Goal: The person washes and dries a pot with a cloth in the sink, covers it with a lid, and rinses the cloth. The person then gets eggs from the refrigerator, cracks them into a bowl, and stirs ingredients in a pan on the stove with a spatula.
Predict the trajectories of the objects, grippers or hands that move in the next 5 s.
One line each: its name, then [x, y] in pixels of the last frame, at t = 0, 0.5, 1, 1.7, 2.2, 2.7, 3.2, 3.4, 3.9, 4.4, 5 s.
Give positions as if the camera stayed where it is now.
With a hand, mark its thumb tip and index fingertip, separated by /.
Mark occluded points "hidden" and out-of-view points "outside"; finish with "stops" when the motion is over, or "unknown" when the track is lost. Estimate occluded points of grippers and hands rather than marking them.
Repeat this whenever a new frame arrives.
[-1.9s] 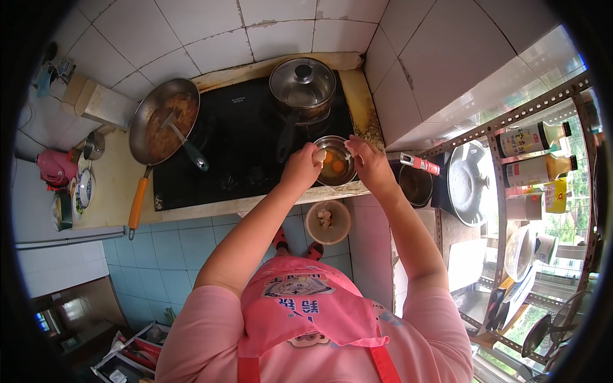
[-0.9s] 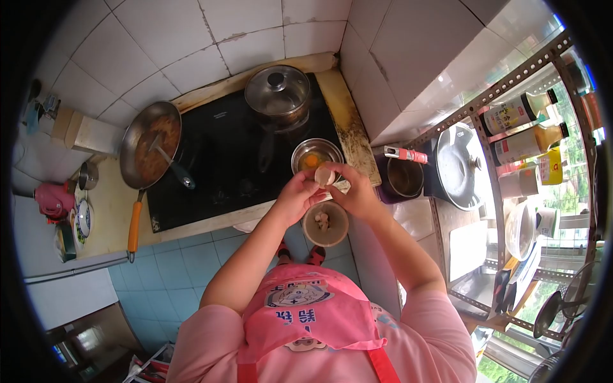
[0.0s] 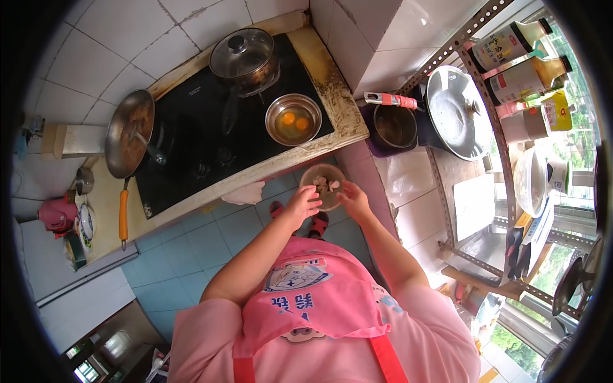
left hand: [312, 187]/[315, 186] [290, 186]/[300, 187] [273, 206]/[287, 210] [380, 322]/[382, 326] outside outside outside outside outside outside outside
right hand: [337, 196]/[342, 183] [350, 192]/[345, 189] [338, 231]/[330, 225] [391, 354]/[391, 349] outside outside outside outside outside outside outside

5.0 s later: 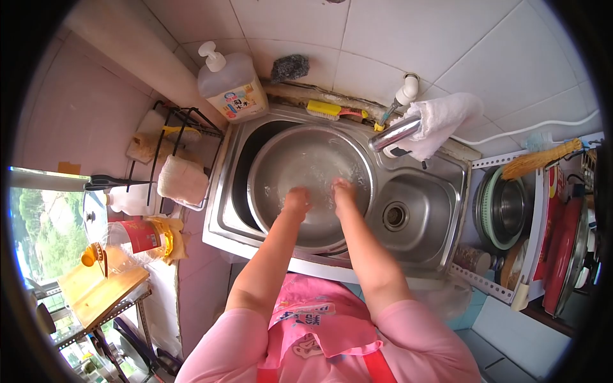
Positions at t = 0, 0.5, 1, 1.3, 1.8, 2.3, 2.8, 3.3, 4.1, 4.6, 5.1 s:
white cloth: [442, 123] [442, 123] [483, 141] [359, 156] [358, 155] [321, 204] [308, 220] [262, 231] [294, 241] [255, 253] [252, 308]
left hand: [305, 185]/[308, 186] [315, 195]/[309, 189] [323, 170]/[325, 163] [333, 162]/[342, 154] [342, 183]/[344, 177] [314, 197]/[322, 196] [314, 216]/[320, 200] [250, 212]/[288, 191] [313, 289]/[315, 253] [225, 200]/[245, 185] [241, 251]/[280, 226]
right hand: [336, 180]/[335, 175] [336, 200]/[338, 188] [511, 164]/[507, 137] [310, 251]/[324, 247] [296, 218]/[309, 214] [332, 223]/[328, 223] [320, 184]/[296, 191] [281, 238]/[265, 196] [339, 221]/[303, 195] [257, 308]/[240, 275] [208, 288]/[188, 270]

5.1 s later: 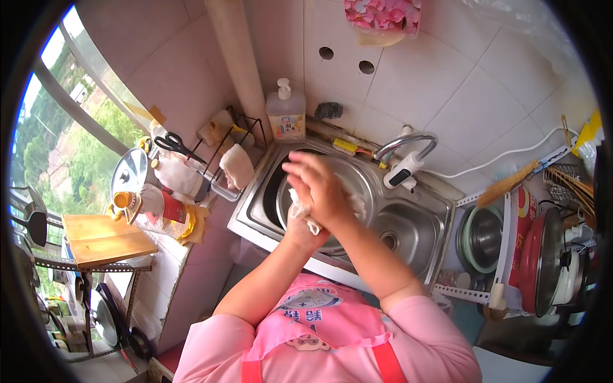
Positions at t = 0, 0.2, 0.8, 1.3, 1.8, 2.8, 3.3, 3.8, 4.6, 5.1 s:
white cloth: [305, 208] [309, 191] [356, 219] [361, 225] [395, 161] [411, 147] [411, 147] [411, 147] [411, 147] hidden
pair of dark chopsticks: hidden hidden hidden hidden hidden hidden hidden [594, 197] [255, 290] outside
left hand: [299, 186]/[324, 177] [287, 173]/[312, 173] [309, 192]/[340, 200] [325, 242]/[333, 214] [379, 116]/[378, 102] [519, 216]/[530, 206] [544, 245]/[551, 240] [544, 245]/[551, 237] [247, 272]/[287, 254] [165, 374]/[168, 358]
right hand: [289, 183]/[287, 167] [297, 235]/[291, 215] [390, 187]/[380, 186] [389, 225]/[404, 187] [446, 184]/[445, 178] [516, 236]/[521, 229] unknown

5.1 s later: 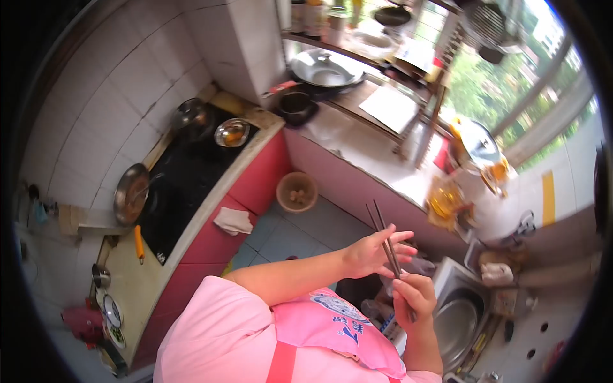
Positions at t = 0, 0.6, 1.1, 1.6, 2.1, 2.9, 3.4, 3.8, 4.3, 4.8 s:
pair of dark chopsticks: [391, 257] [287, 182] [308, 184] [291, 180] [182, 225] [108, 288] [98, 281] [104, 292] stops
small steel bowl with eggs: [232, 133] [232, 133] [231, 133] [219, 163] [164, 268] [128, 282] [127, 276] stops
metal spatula with dark green handle: [148, 188] [148, 188] [148, 188] [148, 188] [148, 188] [148, 188] [148, 188] [148, 188] [144, 188] [144, 169]
left hand: [392, 229]/[411, 237] [230, 143]/[226, 153] [234, 144]/[234, 142] [218, 180]/[218, 174] [172, 285]/[170, 277] [134, 290]/[134, 287] [122, 291]/[130, 291] [99, 285]/[104, 272] stops
right hand: [396, 291]/[398, 284] [292, 192]/[291, 186] [316, 191]/[315, 187] [301, 180]/[304, 179] [184, 223]/[193, 220] [112, 292]/[109, 290] [108, 289]/[100, 288] [111, 270]/[99, 267] [136, 193]/[129, 185] [133, 169]/[134, 163]

